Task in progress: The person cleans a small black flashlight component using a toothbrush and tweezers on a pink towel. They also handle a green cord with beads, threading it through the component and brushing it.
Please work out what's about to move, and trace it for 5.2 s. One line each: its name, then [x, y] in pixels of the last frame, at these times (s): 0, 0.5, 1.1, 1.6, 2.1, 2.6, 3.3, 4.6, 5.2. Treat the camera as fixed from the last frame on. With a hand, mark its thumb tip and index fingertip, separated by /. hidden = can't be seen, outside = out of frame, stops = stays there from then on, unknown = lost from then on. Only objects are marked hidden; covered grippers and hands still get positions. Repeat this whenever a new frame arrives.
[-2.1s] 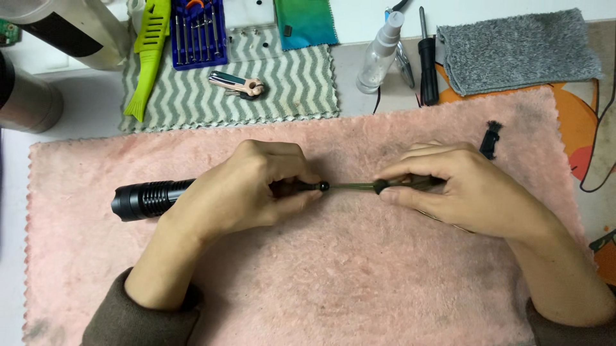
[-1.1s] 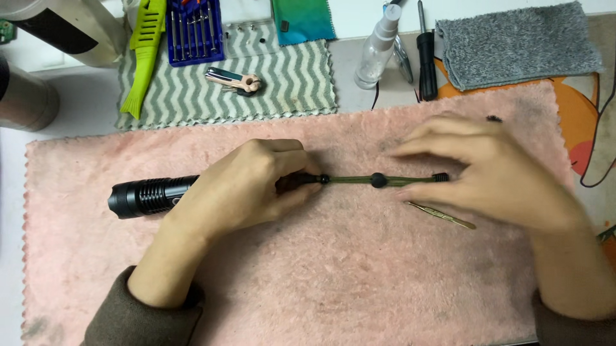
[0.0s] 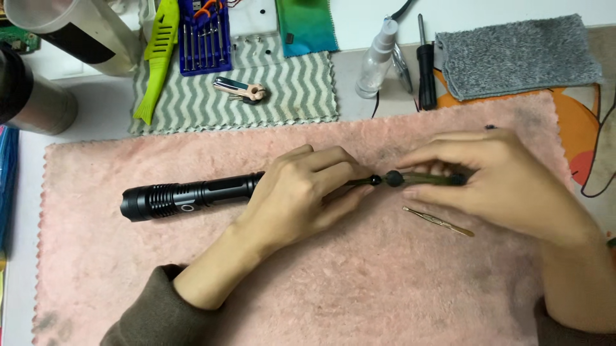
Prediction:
black flashlight: [204, 194] [199, 197] [199, 197] [199, 197] [191, 196] [195, 204] [217, 201] [274, 195] [278, 196]
green cord with black beads: [385, 179] [383, 177] [378, 185] [381, 178] [378, 180] [396, 193] [443, 203] [416, 198] [417, 194]
left hand: [368, 186]/[369, 176] [367, 193]/[375, 170] [368, 206]/[374, 155] [354, 193]/[352, 176] [331, 193]/[328, 180] [318, 212]/[321, 196] [301, 223]/[308, 204] [318, 219]/[323, 174] [321, 221]/[329, 185]
right hand: [408, 201]/[390, 167] [424, 189]/[416, 170] [406, 191]/[394, 184] [420, 181]/[418, 182] [427, 186]/[420, 182] [443, 201]/[435, 200] [503, 207]/[484, 195] [389, 214]/[382, 203] [389, 208]/[379, 194]

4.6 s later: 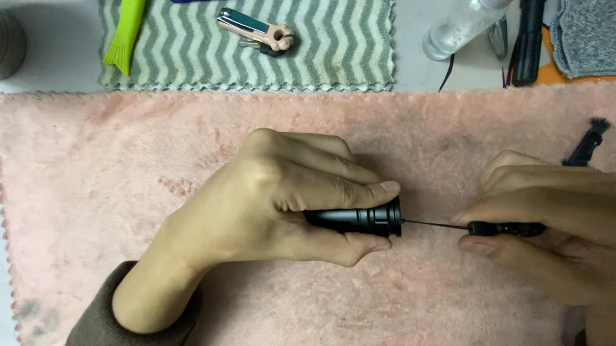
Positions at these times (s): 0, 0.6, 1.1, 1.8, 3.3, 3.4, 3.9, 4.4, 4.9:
black flashlight: [318, 217] [322, 217] [335, 201] [343, 208] [334, 218] [334, 213] [339, 210] [341, 216] [288, 236]
green cord with black beads: [515, 229] [518, 225] [442, 254] [452, 263] [395, 222] [398, 230] [440, 258] [442, 261] [424, 256]
left hand: [381, 258]/[397, 195] [382, 259]/[398, 205] [386, 229]/[392, 195] [387, 234]/[403, 199] [375, 217]/[362, 191] [371, 212]/[366, 185] [373, 212]/[380, 179] [393, 224]/[391, 191] [387, 196]/[379, 213]
right hand: [466, 242]/[456, 225] [466, 234]/[454, 212] [431, 236]/[409, 231] [411, 211]/[407, 210] [398, 200]/[416, 224] [398, 197]/[405, 211] [403, 194]/[399, 193] [397, 196]/[406, 197] [396, 190]/[411, 207]

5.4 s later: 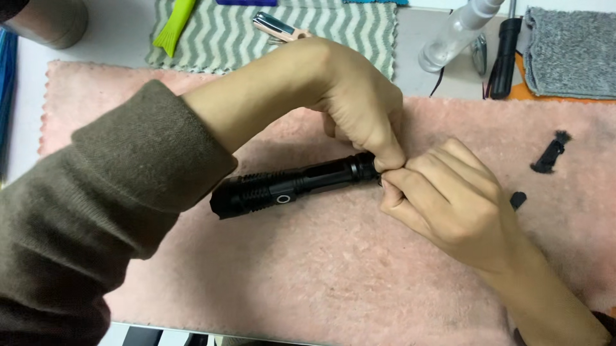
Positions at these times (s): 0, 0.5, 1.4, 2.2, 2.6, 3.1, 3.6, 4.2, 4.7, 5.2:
black flashlight: [298, 183] [298, 184] [343, 161] [344, 164] [338, 164] stops
green cord with black beads: [517, 200] [396, 203] [413, 215] [412, 213] [409, 215] [509, 200] [507, 201] [412, 213] [408, 211] [418, 215]
left hand: [382, 172]/[375, 136] [364, 182]/[377, 163] [364, 178]/[384, 152] [369, 181]/[386, 159] [365, 175]/[384, 159] [365, 179]/[382, 161] [366, 178]/[384, 162] [359, 181]/[378, 155] [360, 182]/[374, 161] [361, 180]/[374, 159]
right hand: [389, 166]/[397, 181] [392, 192]/[391, 172] [387, 178]/[385, 176] [383, 178]/[384, 171] [388, 179]/[386, 172] [381, 183]/[377, 177] [383, 175]/[383, 177] [385, 170]/[385, 165] [389, 174]/[382, 164] [395, 162]/[388, 152]

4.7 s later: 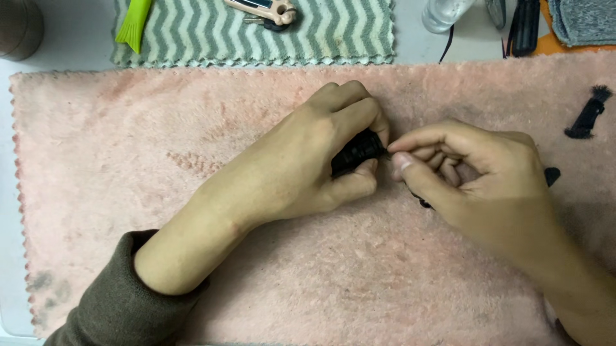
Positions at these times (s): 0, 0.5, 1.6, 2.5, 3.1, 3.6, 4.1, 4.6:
black flashlight: [339, 161] [338, 163] [334, 164] [312, 179] [334, 152] [333, 150] [332, 148] [334, 155]
green cord with black beads: [426, 203] [439, 208] [393, 179] [384, 175] [385, 172] [391, 179] [412, 183] [397, 151]
left hand: [367, 176]/[381, 150] [367, 174]/[381, 147] [370, 174]/[384, 158] [372, 134]/[373, 139] [376, 143]/[378, 146] [375, 139]/[372, 142] [373, 137]/[371, 137] [368, 160]/[379, 141]
right hand: [399, 161]/[391, 151] [406, 147]/[397, 136] [387, 158]/[399, 153] [387, 152]/[390, 158] [392, 145]/[391, 150] [391, 149]/[391, 147] [362, 178]/[384, 148] [386, 153]/[390, 136]

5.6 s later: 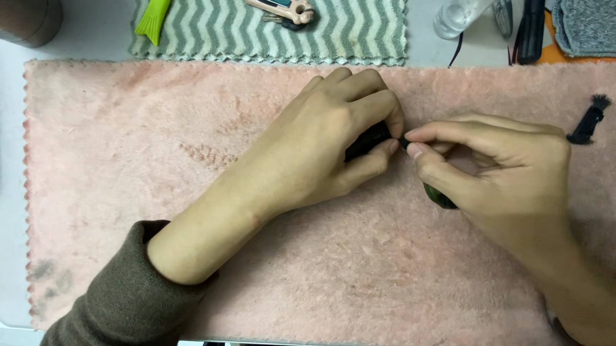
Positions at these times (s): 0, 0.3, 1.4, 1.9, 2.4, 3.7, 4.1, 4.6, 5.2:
black flashlight: [351, 151] [351, 149] [350, 145] [350, 148] [351, 145] [342, 141] [316, 181] [322, 176] [326, 170]
green cord with black beads: [436, 195] [430, 195] [433, 195] [440, 195] [437, 188] [431, 179] [432, 180] [426, 177] [416, 158]
left hand: [386, 149]/[391, 140] [388, 151]/[392, 140] [400, 145]/[401, 134] [405, 147]/[421, 140] [408, 150]/[414, 133] [404, 135]/[402, 126] [417, 142]/[428, 133] [420, 126]/[419, 123] [451, 104]/[467, 77]
right hand: [416, 140]/[411, 133] [405, 152]/[418, 119] [403, 155]/[420, 120] [405, 154]/[432, 124] [401, 153]/[417, 116] [428, 142]/[416, 136] [426, 145]/[424, 136] [443, 140]/[434, 136] [424, 147]/[425, 140]

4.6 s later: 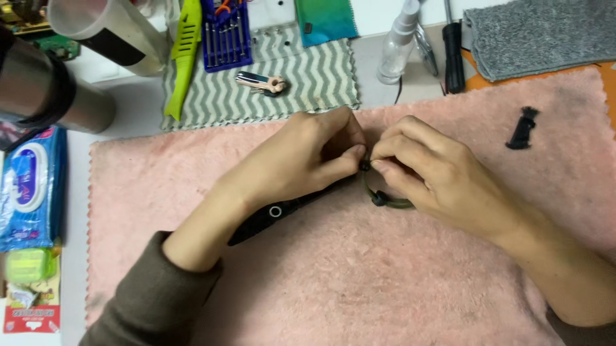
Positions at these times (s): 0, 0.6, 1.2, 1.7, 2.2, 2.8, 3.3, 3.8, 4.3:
green cord with black beads: [372, 192] [363, 179] [351, 179] [353, 179] [349, 179] [340, 186] [351, 174] [373, 175] [373, 172]
left hand: [359, 155]/[358, 153] [369, 138]/[385, 116] [359, 119]/[351, 128] [361, 133]/[342, 133] [369, 132]/[350, 133] [374, 130]/[351, 140] [373, 128]/[355, 134] [348, 123]/[350, 112] [351, 147]/[350, 148]
right hand: [379, 163]/[373, 161] [372, 170]/[371, 164] [367, 174]/[364, 169] [369, 165]/[373, 167] [368, 167]/[370, 169] [356, 172]/[367, 170] [371, 156]/[367, 155] [368, 163]/[367, 145] [371, 161]/[366, 138]

